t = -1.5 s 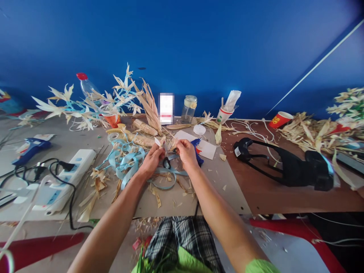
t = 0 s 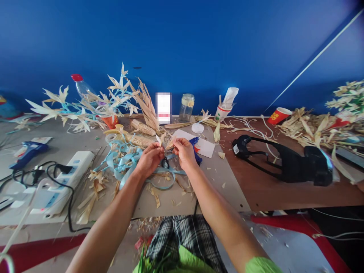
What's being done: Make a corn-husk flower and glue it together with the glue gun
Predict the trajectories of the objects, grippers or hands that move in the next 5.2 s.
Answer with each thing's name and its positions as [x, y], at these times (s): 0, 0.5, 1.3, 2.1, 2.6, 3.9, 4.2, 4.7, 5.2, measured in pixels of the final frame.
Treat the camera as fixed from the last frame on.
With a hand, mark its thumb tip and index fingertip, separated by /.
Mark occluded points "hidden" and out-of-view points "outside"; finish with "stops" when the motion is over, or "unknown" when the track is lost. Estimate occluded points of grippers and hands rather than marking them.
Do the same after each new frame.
right hand: [173, 140]/[176, 143] [174, 140]/[177, 143] [173, 140]/[175, 143] [173, 142]/[175, 145] [172, 143]/[173, 145] [168, 146]/[169, 150] stops

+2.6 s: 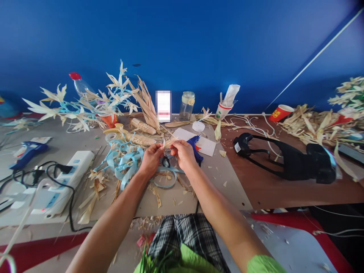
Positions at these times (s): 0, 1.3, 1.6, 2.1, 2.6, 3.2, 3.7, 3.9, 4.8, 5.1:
small corn-husk flower: [165, 143] [164, 144] [164, 144] [165, 145] [165, 144] [156, 137] [150, 135] stops
blue hot glue gun: [195, 146] [195, 146] [195, 146] [195, 146] [195, 146] [192, 144] [190, 143] [191, 142] [190, 136] [197, 129]
left hand: [165, 148]/[164, 148] [163, 147]/[163, 145] [162, 147]/[163, 145] [164, 147]/[164, 148] [166, 149]/[165, 150] [156, 144]/[152, 144] [152, 143]/[148, 143] stops
right hand: [172, 141]/[174, 144] [169, 145]/[169, 149] [170, 144]/[171, 149] [169, 144]/[170, 147] [168, 143]/[170, 147] [184, 139]/[185, 136] [186, 149]/[194, 139] [187, 150]/[197, 138] [189, 138]/[197, 136] [193, 134]/[199, 130]

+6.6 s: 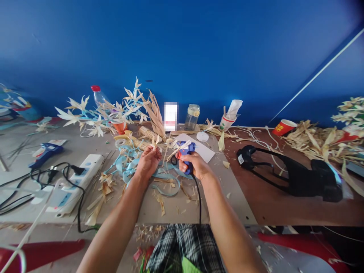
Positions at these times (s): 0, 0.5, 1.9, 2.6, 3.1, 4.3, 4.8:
small corn-husk flower: [156, 142] [155, 142] [156, 141] [155, 140] [154, 140] [160, 144] [164, 146]
blue hot glue gun: [187, 152] [187, 149] [180, 150] [179, 150] [178, 150] [197, 145] [197, 149]
left hand: [157, 149]/[154, 149] [156, 148]/[153, 149] [156, 148]/[154, 149] [156, 148]/[153, 148] [156, 148]/[153, 149] [160, 150]/[157, 151] [164, 152]/[161, 151]
right hand: [179, 157]/[179, 158] [187, 148]/[180, 153] [174, 156]/[180, 166] [172, 157]/[175, 163] [172, 156]/[178, 165] [192, 151]/[199, 150] [182, 149]/[179, 147]

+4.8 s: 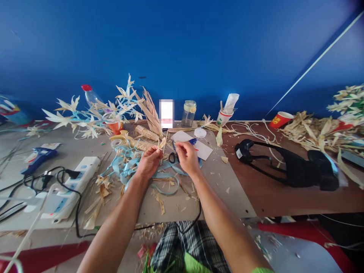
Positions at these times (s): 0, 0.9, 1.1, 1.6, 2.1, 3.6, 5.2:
small corn-husk flower: [162, 144] [171, 155] [171, 154] [169, 147] [167, 147] [155, 144] hidden
left hand: [161, 151]/[159, 150] [170, 158]/[168, 155] [170, 157]/[167, 155] [167, 154]/[165, 152] [168, 155]/[166, 154] [159, 148]/[160, 152] unknown
right hand: [179, 147]/[176, 145] [176, 150]/[176, 155] [176, 148]/[176, 154] [167, 154]/[168, 154] [168, 153]/[168, 153] [180, 145]/[177, 148] [178, 151]/[179, 149]

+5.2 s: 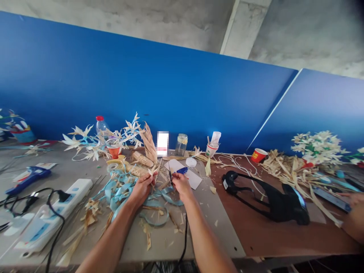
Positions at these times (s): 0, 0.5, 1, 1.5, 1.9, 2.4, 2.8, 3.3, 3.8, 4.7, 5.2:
black-handled scissors: [171, 177] [171, 173] [166, 180] [168, 182] [168, 183] [168, 184] [168, 184] [168, 185] [168, 186] stops
right hand: [170, 178]/[171, 176] [169, 178]/[167, 171] [164, 182]/[161, 183] [165, 185]/[164, 186] [164, 186]/[164, 189] [165, 187]/[165, 191] [165, 187]/[164, 191] [165, 189]/[165, 193] [165, 190]/[165, 193] stops

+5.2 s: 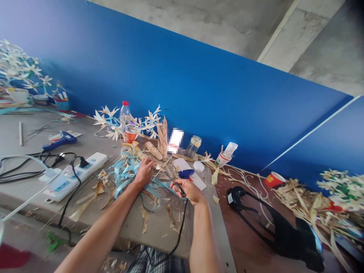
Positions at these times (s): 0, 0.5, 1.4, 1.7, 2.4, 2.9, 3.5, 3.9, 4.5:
small corn-husk flower: [158, 167] [162, 165] [162, 162] [162, 162] [167, 166] [169, 167] [169, 168] [169, 169] [169, 172]
left hand: [151, 166]/[158, 164] [157, 166]/[160, 166] [163, 168]/[159, 168] [164, 166]/[163, 168] [165, 169]/[164, 172] [166, 171]/[166, 172] [166, 170]/[165, 173] [166, 171]/[167, 174] [167, 172]/[168, 175]
right hand: [171, 185]/[171, 188] [173, 177]/[175, 175] [176, 180]/[175, 176] [173, 177]/[172, 181] [171, 179]/[172, 180] [171, 176]/[170, 175] [173, 174]/[171, 175] [172, 169]/[168, 173] [172, 171]/[172, 173]

